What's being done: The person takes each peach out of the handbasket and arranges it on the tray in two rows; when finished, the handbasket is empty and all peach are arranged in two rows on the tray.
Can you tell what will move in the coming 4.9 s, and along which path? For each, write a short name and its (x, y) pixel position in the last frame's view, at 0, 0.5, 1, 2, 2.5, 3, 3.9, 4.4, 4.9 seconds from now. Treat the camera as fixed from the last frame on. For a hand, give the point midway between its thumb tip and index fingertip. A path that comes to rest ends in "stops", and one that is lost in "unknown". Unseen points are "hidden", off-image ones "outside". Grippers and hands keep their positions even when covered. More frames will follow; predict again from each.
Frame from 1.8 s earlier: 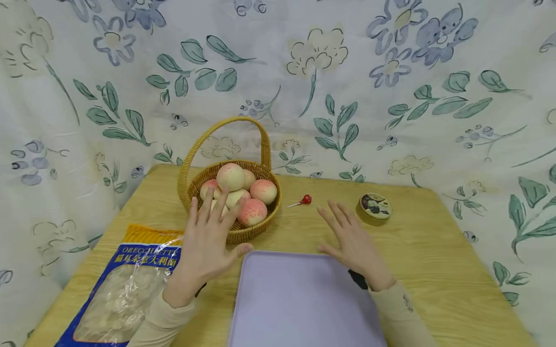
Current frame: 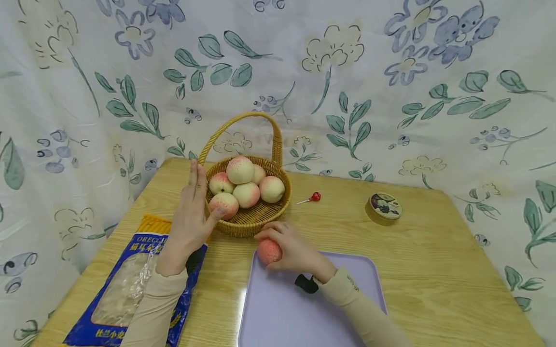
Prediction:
pink and cream peach: (240, 170) (240, 170) (240, 170) (238, 169) (271, 171) (298, 222) (295, 259) stops
right hand: (256, 255) (254, 255) (258, 201) (226, 167) (259, 169) (286, 221) (281, 264) (266, 206) (236, 184)

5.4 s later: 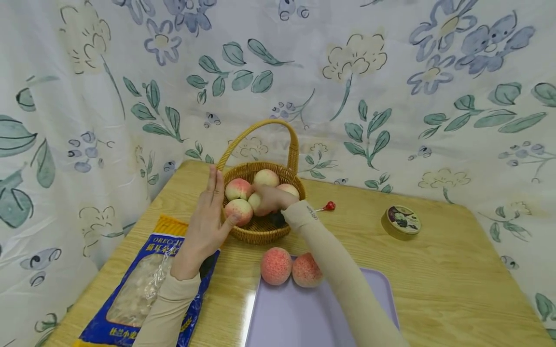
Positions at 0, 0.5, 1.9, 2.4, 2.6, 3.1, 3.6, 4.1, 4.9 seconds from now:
pink and cream peach: (259, 202) (272, 185) (348, 271) stops
pink and cream peach: (238, 212) (238, 212) (238, 212) (238, 212) (238, 212) (269, 214) (265, 215) (313, 205) (386, 273)
right hand: (245, 203) (263, 186) (327, 271) (327, 244) (314, 221) (256, 205) (253, 214) (301, 200) (371, 266)

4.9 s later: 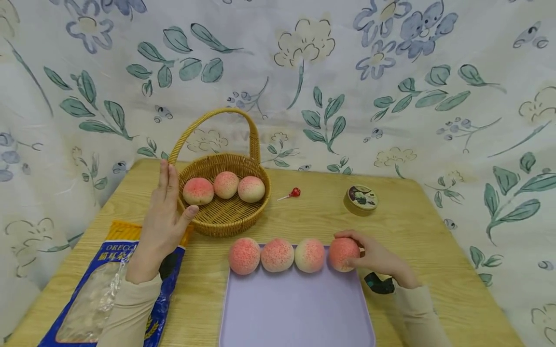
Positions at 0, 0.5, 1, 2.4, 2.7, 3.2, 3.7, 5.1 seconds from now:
pink and cream peach: (251, 189) (251, 189) (251, 189) (244, 194) (243, 191) (247, 190) (245, 248) (238, 289)
right hand: (333, 249) (328, 240) (290, 201) (229, 188) (228, 186) (234, 183) (230, 245) (231, 285)

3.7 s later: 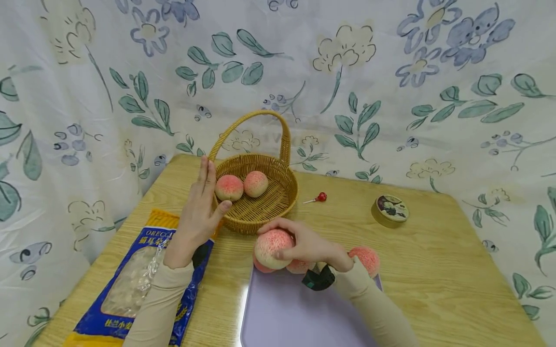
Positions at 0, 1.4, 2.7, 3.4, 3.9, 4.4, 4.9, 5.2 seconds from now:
pink and cream peach: (275, 249) (266, 288) (261, 290) stops
pink and cream peach: (229, 188) (229, 188) (227, 190) (225, 198) (244, 189) (279, 223) (301, 275) (299, 287)
right hand: (261, 244) (260, 283) (217, 176) (212, 198) (231, 190) (265, 223) (286, 277) (284, 289)

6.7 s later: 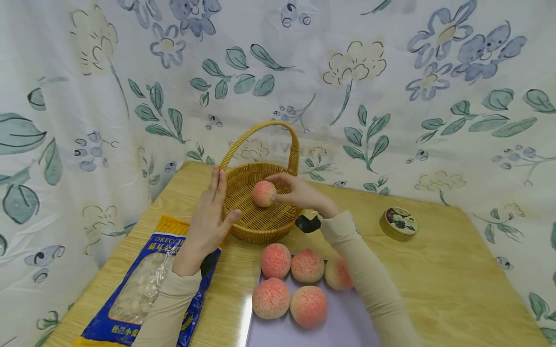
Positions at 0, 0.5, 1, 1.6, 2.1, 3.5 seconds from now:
pink and cream peach: (264, 194) (261, 192) (260, 193) (263, 187) (293, 182) (354, 306)
right hand: (262, 189) (245, 187) (248, 194) (253, 184) (284, 176) (335, 313)

